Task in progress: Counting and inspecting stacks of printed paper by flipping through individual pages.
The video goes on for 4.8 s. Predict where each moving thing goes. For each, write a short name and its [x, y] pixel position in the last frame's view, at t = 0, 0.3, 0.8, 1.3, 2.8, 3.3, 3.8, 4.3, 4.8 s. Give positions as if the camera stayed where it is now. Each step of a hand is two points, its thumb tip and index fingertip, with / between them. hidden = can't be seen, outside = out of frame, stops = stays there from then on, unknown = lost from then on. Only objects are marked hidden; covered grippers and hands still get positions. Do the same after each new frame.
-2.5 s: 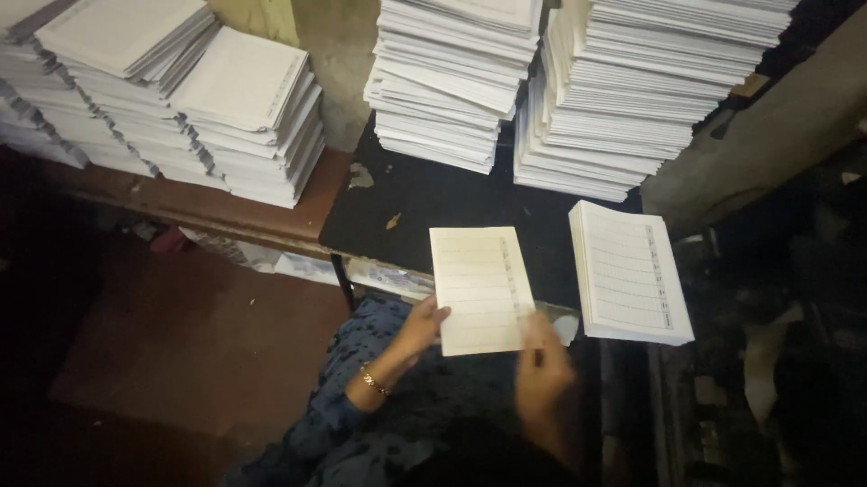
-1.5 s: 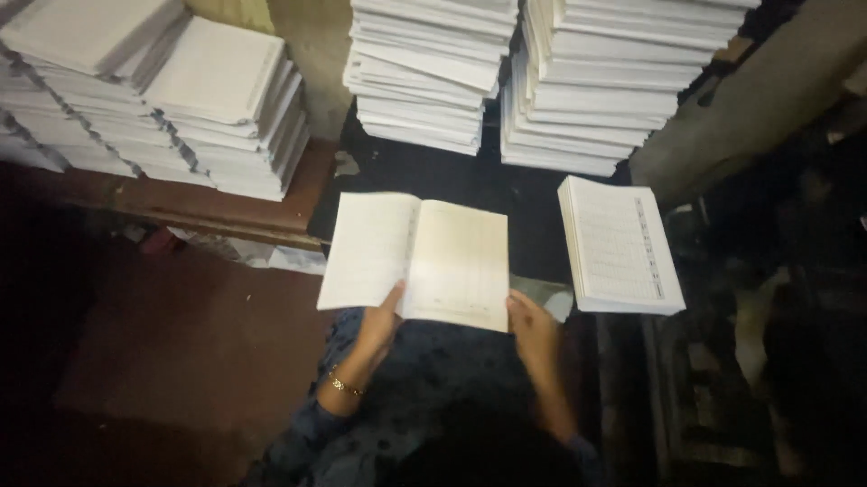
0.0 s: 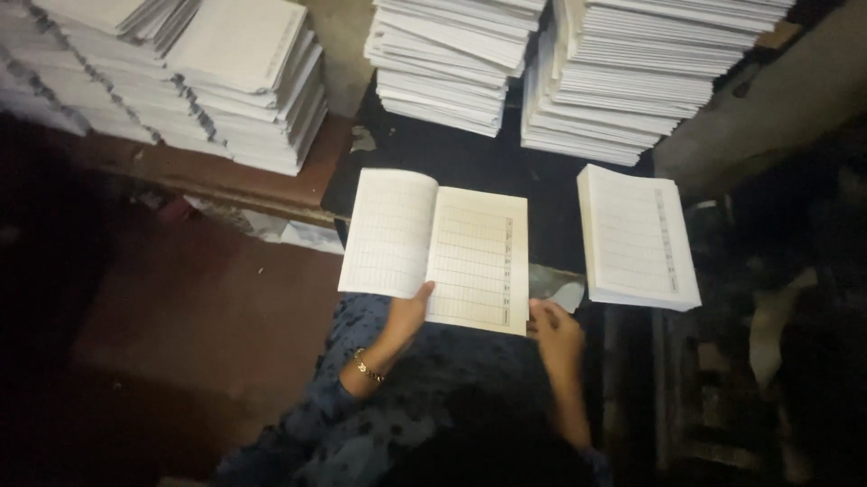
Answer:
bundle of folded printed sheets: [433, 252] [434, 253] [448, 251] [438, 234] [437, 241] [440, 248] stops
left hand: [432, 277]/[415, 264] [438, 274]/[413, 266] [435, 272]/[424, 267] [416, 290]/[420, 288] [430, 280]/[419, 265] [439, 288]/[423, 271] [439, 289]/[421, 269] [441, 298]/[421, 279] [450, 284]/[422, 276]
right hand: [526, 303]/[530, 305] [510, 319]/[512, 310] [533, 312]/[541, 298] [489, 264]/[477, 259] [589, 280]/[601, 265] [502, 301]/[502, 290] [532, 310]/[532, 305] [537, 318]/[545, 300] [522, 316]/[544, 296]

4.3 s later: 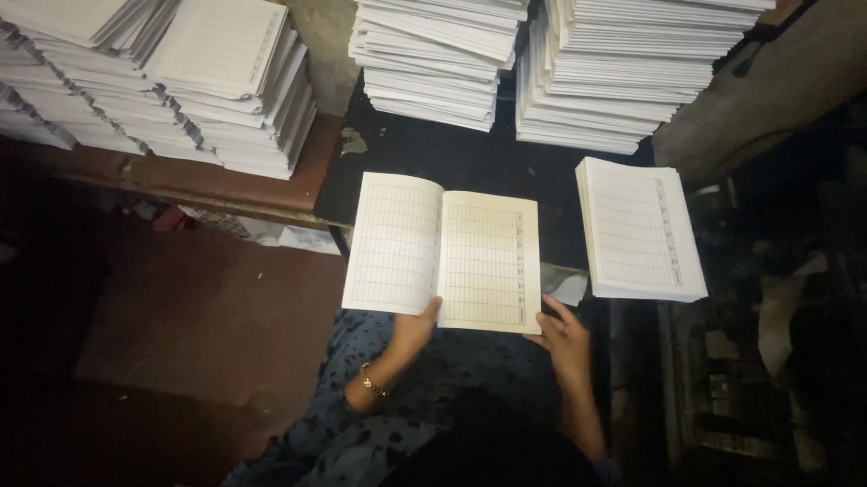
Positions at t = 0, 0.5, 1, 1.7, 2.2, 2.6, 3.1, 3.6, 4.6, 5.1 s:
left hand: [440, 301]/[418, 282] [447, 289]/[418, 280] [442, 296]/[425, 275] [422, 283]/[433, 291] [421, 292]/[437, 292] [412, 311]/[431, 322] [435, 289]/[427, 277] [448, 284]/[426, 278] [434, 300]/[412, 280] [437, 297]/[403, 283]
right hand: [538, 318]/[545, 299] [523, 317]/[544, 295] [482, 318]/[520, 274] [434, 307]/[419, 273] [420, 307]/[422, 261] [419, 314]/[422, 265] [519, 285]/[525, 255] [596, 273]/[618, 255] [526, 306]/[533, 289] [525, 318]/[527, 307]

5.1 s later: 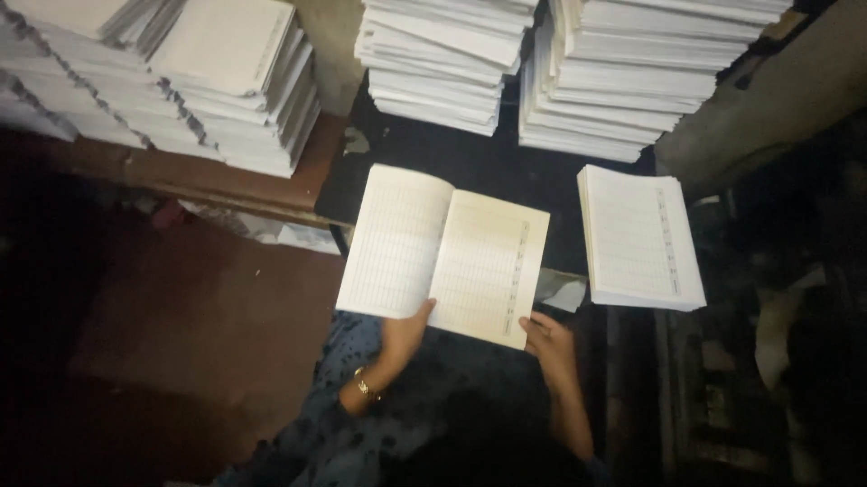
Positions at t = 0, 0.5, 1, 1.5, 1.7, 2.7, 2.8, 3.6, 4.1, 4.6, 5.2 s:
bundle of folded printed sheets: [444, 257] [446, 261] [423, 246] [444, 252] [482, 260] [497, 181] [498, 173] [495, 177] [492, 174] [495, 174] [468, 198]
left hand: [434, 300]/[400, 285] [429, 298]/[404, 275] [376, 292]/[394, 267] [429, 284]/[419, 273] [463, 343]/[443, 270] [468, 181]/[449, 148] [461, 176]/[448, 150] [463, 178]/[448, 156] [450, 183]/[442, 168] [454, 204]/[442, 174] [446, 220]/[431, 191]
right hand: [522, 322]/[524, 311] [540, 308]/[540, 292] [510, 281]/[514, 264] [507, 287]/[483, 272] [531, 258]/[477, 246] [507, 215]/[533, 193] [514, 210]/[533, 192] [516, 214]/[524, 202] [506, 220]/[509, 216] [506, 227]/[511, 219] [492, 256]/[498, 228]

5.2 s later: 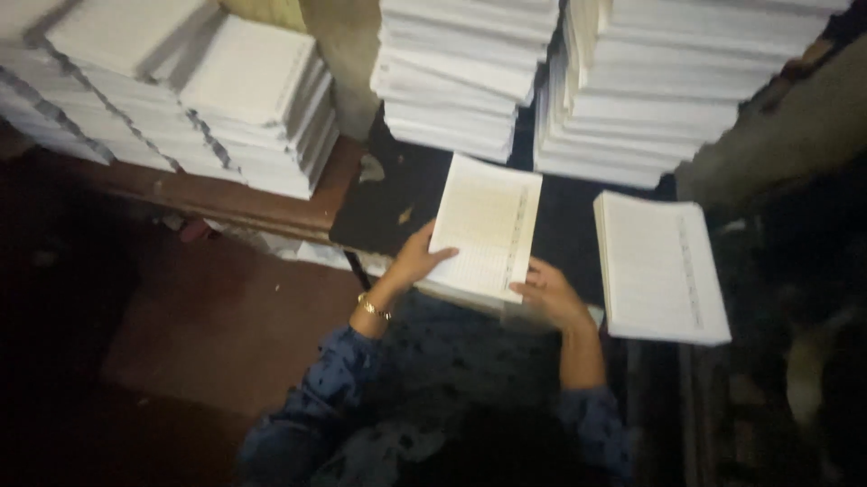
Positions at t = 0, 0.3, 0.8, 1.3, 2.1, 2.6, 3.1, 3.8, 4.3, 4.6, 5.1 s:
bundle of folded printed sheets: [485, 227] [483, 233] [481, 241] [482, 239] [473, 232] [459, 234] [476, 240] [478, 237] [464, 235] [492, 243] [475, 242]
left hand: [462, 250]/[448, 218] [456, 268]/[435, 223] [476, 307]/[486, 272] [473, 273]/[472, 265] [396, 247]/[408, 271] [443, 298]/[449, 255] [453, 310]/[444, 234] [450, 288]/[453, 244] [426, 267]/[444, 236] [452, 315]/[447, 248] [462, 301]/[466, 268]
right hand: [508, 287]/[515, 256] [508, 291]/[516, 257] [504, 293]/[513, 255] [531, 266]/[516, 254] [495, 274]/[524, 234] [594, 309]/[639, 252] [497, 279]/[525, 240] [504, 269]/[518, 244] [602, 294]/[640, 253] [541, 267]/[569, 226] [499, 271]/[528, 230]

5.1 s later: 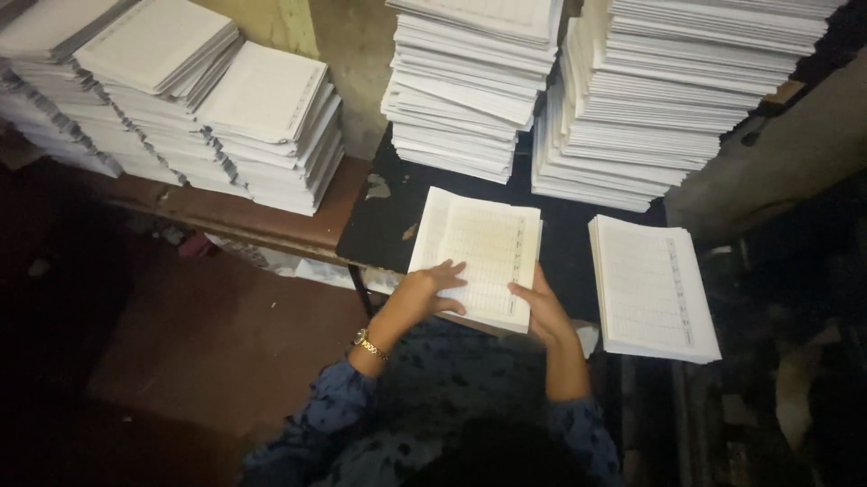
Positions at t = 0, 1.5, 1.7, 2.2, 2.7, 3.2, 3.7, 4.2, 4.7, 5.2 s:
left hand: [464, 315]/[468, 283] [464, 324]/[444, 248] [465, 323]/[468, 282] [461, 311]/[464, 277] [409, 276]/[418, 268] [476, 327]/[442, 251] [465, 310]/[468, 290] [458, 293]/[457, 288] [450, 285]/[437, 273] [436, 285]/[448, 256]
right hand: [500, 286]/[527, 247] [508, 284]/[531, 255] [500, 283]/[525, 253] [510, 272]/[527, 257] [558, 287]/[591, 255] [503, 279]/[527, 248] [538, 260]/[526, 259] [541, 256]/[528, 268] [531, 258]/[524, 254] [588, 301]/[613, 263]

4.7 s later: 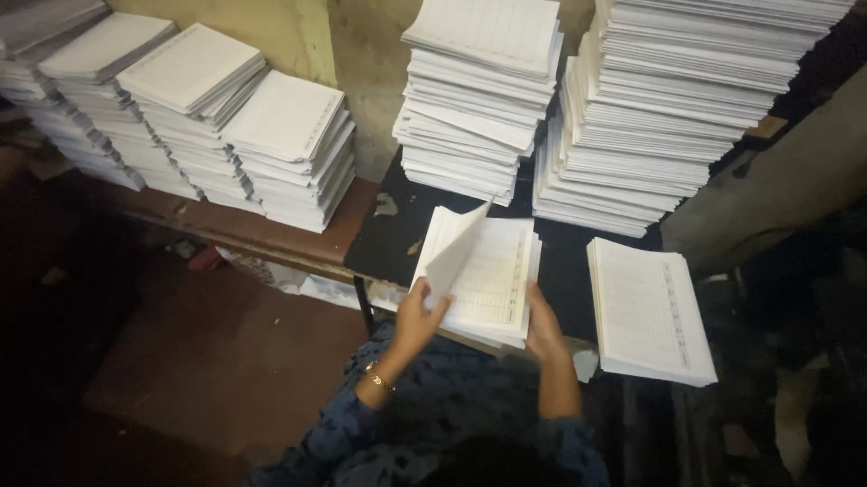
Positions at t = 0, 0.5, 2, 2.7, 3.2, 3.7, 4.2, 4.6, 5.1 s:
left hand: [450, 299]/[438, 288] [435, 297]/[448, 269] [435, 297]/[451, 275] [456, 334]/[459, 293] [455, 331]/[458, 294] [446, 297]/[455, 276] [439, 311]/[456, 288] [452, 307]/[457, 299] [464, 339]/[450, 287]
right hand: [527, 273]/[521, 271] [581, 317]/[606, 282] [569, 312]/[594, 279] [496, 296]/[517, 267] [527, 269]/[510, 274] [498, 298]/[522, 266] [581, 311]/[610, 266] [589, 303]/[618, 260] [590, 299]/[617, 262]

